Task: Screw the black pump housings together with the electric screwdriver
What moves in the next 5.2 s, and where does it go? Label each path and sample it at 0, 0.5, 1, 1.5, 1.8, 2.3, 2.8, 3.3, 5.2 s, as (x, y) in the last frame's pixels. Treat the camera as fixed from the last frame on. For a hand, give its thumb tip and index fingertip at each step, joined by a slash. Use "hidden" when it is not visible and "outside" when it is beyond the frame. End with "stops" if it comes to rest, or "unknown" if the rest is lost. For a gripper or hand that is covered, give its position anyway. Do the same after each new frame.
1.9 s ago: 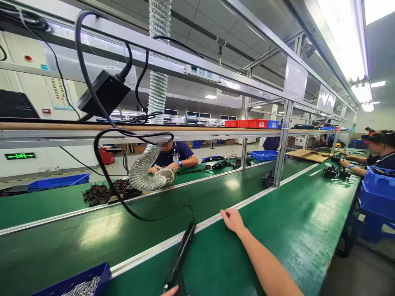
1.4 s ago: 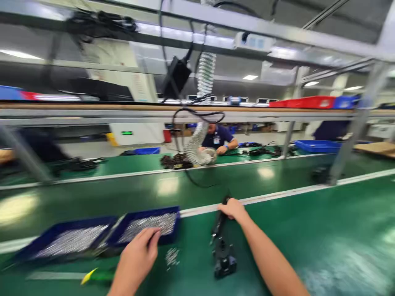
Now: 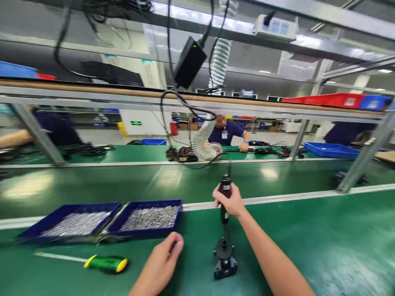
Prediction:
black electric screwdriver: (225, 201) (225, 213) (220, 216) (215, 221) (206, 227) (211, 224) (229, 211) (220, 228) (216, 225)
black pump housing: (225, 261) (225, 261) (223, 258) (211, 270) (210, 272) (211, 272) (222, 276) (222, 276) hidden
left hand: (182, 241)/(178, 253) (216, 250)/(210, 261) (222, 255)/(216, 259) (210, 271)/(200, 260) (214, 275)/(203, 266) (216, 276)/(205, 263) (201, 259)/(202, 261) (205, 267)/(208, 268) unknown
right hand: (212, 193)/(217, 190) (211, 203)/(217, 198) (205, 204)/(212, 196) (201, 210)/(207, 205) (186, 221)/(193, 213) (194, 216)/(201, 210) (214, 205)/(219, 199) (203, 228)/(207, 218) (200, 215)/(206, 208)

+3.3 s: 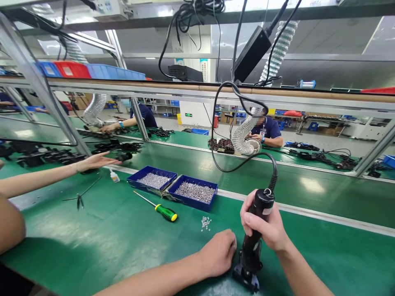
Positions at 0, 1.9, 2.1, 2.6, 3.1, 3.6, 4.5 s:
black electric screwdriver: (257, 222) (253, 218) (249, 221) (251, 222) (252, 216) (256, 215) (254, 212)
black pump housing: (248, 270) hidden hidden hidden (237, 246) stops
right hand: (244, 215)/(247, 209) (241, 204)/(246, 199) (236, 204)/(242, 203) (236, 207)/(242, 206) (238, 203)/(245, 200) (244, 201)/(252, 196) (244, 197)/(250, 192)

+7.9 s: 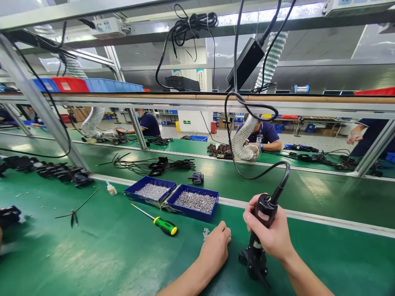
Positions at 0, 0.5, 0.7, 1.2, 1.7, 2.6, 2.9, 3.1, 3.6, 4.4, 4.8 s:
black electric screwdriver: (261, 224) (260, 223) (262, 222) (260, 223) (263, 224) (263, 225) (261, 224) (260, 223) (256, 216) (265, 225) (260, 225)
black pump housing: (254, 262) (257, 266) (260, 268) (260, 269) (260, 268) (260, 267) (260, 267) (259, 265) (253, 267) stops
left hand: (226, 239)/(229, 246) (244, 251)/(235, 243) (242, 249)/(242, 250) (254, 260)/(243, 254) (260, 268)/(244, 255) (259, 275)/(249, 255) (261, 276)/(248, 253) (260, 274)/(247, 253) (212, 227)/(217, 228) (228, 249)/(230, 253) (241, 262)/(236, 262)
right hand: (245, 212)/(249, 208) (244, 212)/(247, 209) (245, 210)/(249, 206) (245, 210)/(249, 207) (250, 210)/(254, 206) (247, 211)/(250, 206) (246, 210)/(250, 207) (245, 209)/(249, 205) (245, 207)/(252, 196) (253, 208)/(260, 201) (247, 212)/(252, 205)

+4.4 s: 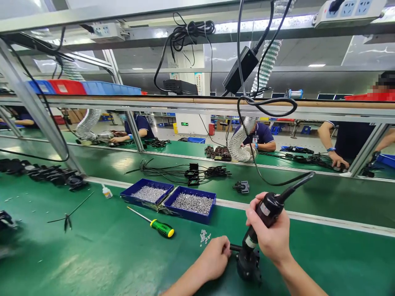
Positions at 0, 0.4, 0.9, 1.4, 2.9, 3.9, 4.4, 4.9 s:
black electric screwdriver: (259, 224) (255, 224) (256, 224) (253, 223) (247, 235) (267, 219) (257, 215) (258, 217)
black pump housing: (248, 263) (247, 264) (250, 265) (253, 267) (241, 261) (241, 252) stops
left hand: (225, 249)/(227, 254) (237, 261)/(232, 262) (252, 265)/(238, 259) (250, 264)/(241, 260) (254, 268)/(253, 232) (246, 264)/(238, 227) stops
right hand: (248, 207)/(255, 201) (242, 211)/(248, 204) (244, 210)/(250, 205) (239, 211)/(244, 204) (235, 229)/(238, 224) (255, 208)/(260, 206) (244, 211)/(249, 207) (246, 210)/(251, 208)

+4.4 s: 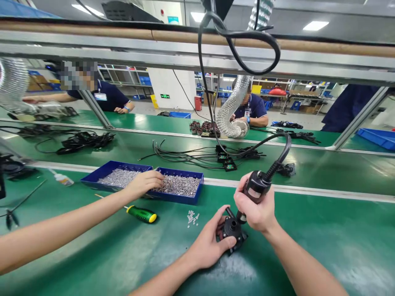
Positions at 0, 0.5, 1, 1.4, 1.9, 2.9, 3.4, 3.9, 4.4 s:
black electric screwdriver: (251, 199) (252, 201) (261, 209) (246, 207) (244, 208) (240, 198) (238, 198) (245, 212) (237, 215)
black pump housing: (232, 233) (232, 234) (227, 227) (227, 225) (227, 227) (236, 239) (236, 240) (232, 234) (230, 235)
left hand: (237, 242)/(228, 209) (238, 241)/(229, 208) (233, 235)/(226, 203) (234, 235)/(229, 203) (233, 235)/(227, 202) (245, 255)/(234, 219) (244, 255)/(234, 219) (242, 247)/(233, 211) (242, 247)/(233, 211)
right hand: (235, 195)/(241, 191) (237, 194)/(243, 191) (246, 198)/(252, 194) (232, 203)/(237, 200) (227, 203)/(233, 200) (225, 189)/(232, 189) (224, 187)/(230, 190) (231, 201)/(239, 196) (219, 205)/(227, 204)

